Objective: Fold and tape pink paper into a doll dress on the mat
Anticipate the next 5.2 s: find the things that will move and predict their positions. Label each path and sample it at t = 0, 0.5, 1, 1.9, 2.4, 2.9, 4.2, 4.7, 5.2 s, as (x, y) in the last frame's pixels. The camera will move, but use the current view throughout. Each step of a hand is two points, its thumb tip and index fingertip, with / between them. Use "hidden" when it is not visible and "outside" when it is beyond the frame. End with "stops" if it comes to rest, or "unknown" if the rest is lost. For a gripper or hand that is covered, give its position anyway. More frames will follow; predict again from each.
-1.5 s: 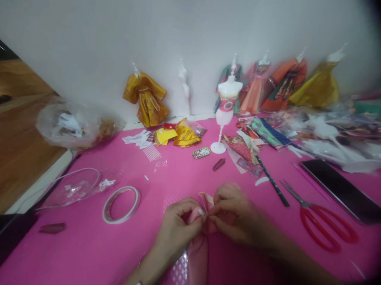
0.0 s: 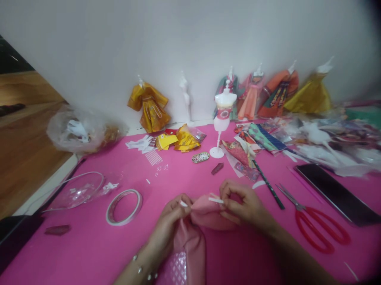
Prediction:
pink doll garment with cream cuffs: (198, 228) (197, 229) (194, 233) (191, 231) (194, 231) (195, 232) (200, 226) (205, 229) (218, 235)
left hand: (192, 207)/(189, 211) (191, 209)/(189, 211) (192, 206)/(192, 195) (140, 191)/(143, 195) (96, 179)/(99, 186) (192, 187)/(194, 204) (209, 197)/(209, 204) (217, 190)/(220, 188) (237, 185)/(235, 193)
right hand: (224, 201)/(229, 206) (216, 194)/(220, 200) (216, 197)/(220, 205) (221, 201)/(226, 211) (220, 199)/(227, 207) (225, 208)/(231, 212) (222, 197)/(216, 196) (241, 212)/(237, 219) (257, 217)/(255, 223)

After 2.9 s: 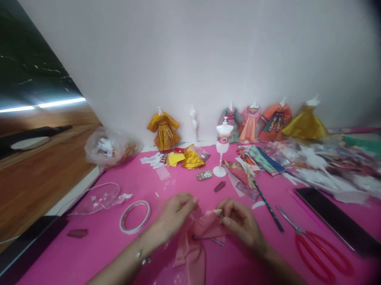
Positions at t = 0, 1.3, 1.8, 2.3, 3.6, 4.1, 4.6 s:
pink doll garment with cream cuffs: (198, 237) (202, 232) (206, 236) (217, 242) (206, 230) (187, 231) (193, 247)
left hand: (197, 198)/(197, 214) (210, 208)/(210, 214) (218, 205)/(221, 203) (236, 201)/(235, 208) (177, 189)/(180, 197) (172, 191)/(183, 164) (176, 226)/(181, 229)
right hand: (223, 218)/(229, 223) (221, 209)/(217, 208) (234, 218)/(232, 227) (246, 223)/(246, 230) (229, 193)/(232, 203) (217, 184)/(223, 199) (221, 216)/(226, 227)

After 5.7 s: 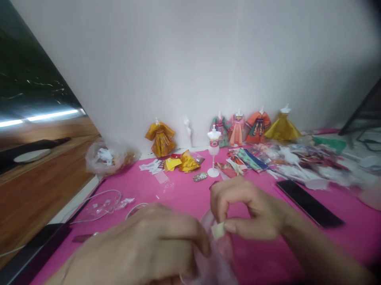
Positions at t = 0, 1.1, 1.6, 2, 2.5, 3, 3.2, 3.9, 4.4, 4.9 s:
pink doll garment with cream cuffs: (217, 252) (209, 228) (211, 223) (213, 228) (215, 231) (214, 231) (214, 231) (215, 233) stops
right hand: (221, 227)/(230, 236) (206, 199)/(208, 203) (207, 203)/(208, 207) (206, 205)/(206, 210) (207, 207)/(208, 212) (206, 210)/(207, 214) (206, 211)/(206, 215) (206, 212)/(206, 217) (206, 213)/(206, 218) (209, 197)/(209, 198)

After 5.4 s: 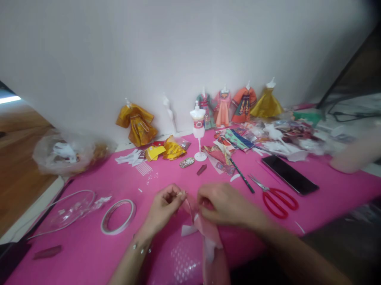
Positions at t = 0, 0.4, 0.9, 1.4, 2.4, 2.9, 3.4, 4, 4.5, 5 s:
pink doll garment with cream cuffs: (207, 234) (205, 231) (210, 220) (204, 222) (198, 230) (199, 231) (196, 233) (196, 238) stops
left hand: (186, 192)/(178, 202) (181, 191)/(173, 201) (185, 228)/(182, 243) (177, 243)/(175, 261) (181, 265)/(179, 260) (181, 265)/(177, 272) (180, 263)/(175, 277) (179, 265)/(174, 279) (177, 264)/(174, 279) (177, 262)/(175, 270)
right hand: (202, 206)/(203, 208) (216, 235)/(208, 228) (239, 208)/(219, 197) (203, 252)/(207, 249) (209, 241)/(205, 249) (204, 238)/(205, 242) (205, 241)/(206, 247) (204, 241)/(208, 247) (206, 236)/(209, 241) (206, 235)/(207, 239)

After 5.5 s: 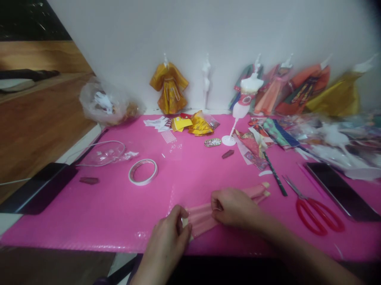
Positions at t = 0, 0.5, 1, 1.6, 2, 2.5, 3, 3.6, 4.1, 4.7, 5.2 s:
pink doll garment with cream cuffs: (208, 215) (208, 212) (208, 211) (209, 209) (210, 207) (211, 209) (211, 209) (212, 205) (212, 209) (214, 210) (225, 207)
left hand: (187, 221)/(187, 221) (198, 250)/(202, 232) (206, 249)/(207, 227) (215, 248)/(218, 224) (218, 245)/(220, 218) (208, 248)/(214, 225) (189, 248)/(200, 226) (212, 241)/(218, 221) (201, 243)/(206, 226) (197, 237)/(201, 227) (202, 226)/(212, 222)
right hand: (220, 212)/(216, 211) (219, 210)/(216, 212) (220, 211)/(216, 212) (224, 210)/(218, 209) (224, 210)/(217, 207) (226, 210)/(218, 208) (225, 210)/(217, 208) (225, 209)/(218, 207) (226, 208)/(217, 204) (226, 213)/(221, 214) (249, 226)/(236, 222)

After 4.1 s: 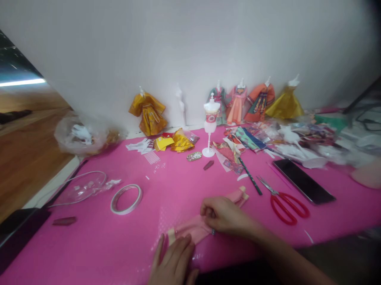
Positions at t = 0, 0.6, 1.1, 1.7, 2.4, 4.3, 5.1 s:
pink doll garment with cream cuffs: (199, 224) (200, 224) (209, 219) (204, 216) (199, 214) (204, 200) (208, 202)
left hand: (192, 264)/(195, 244) (186, 259)/(189, 246) (189, 245)/(198, 238) (194, 222)/(198, 221) (204, 184)/(201, 177) (201, 192)/(192, 200) (206, 193)/(200, 198)
right hand: (212, 220)/(203, 218) (210, 225)/(206, 227) (232, 233)/(219, 232) (210, 209)/(212, 216) (210, 189)/(208, 195) (200, 192)/(202, 191) (207, 193)/(207, 195)

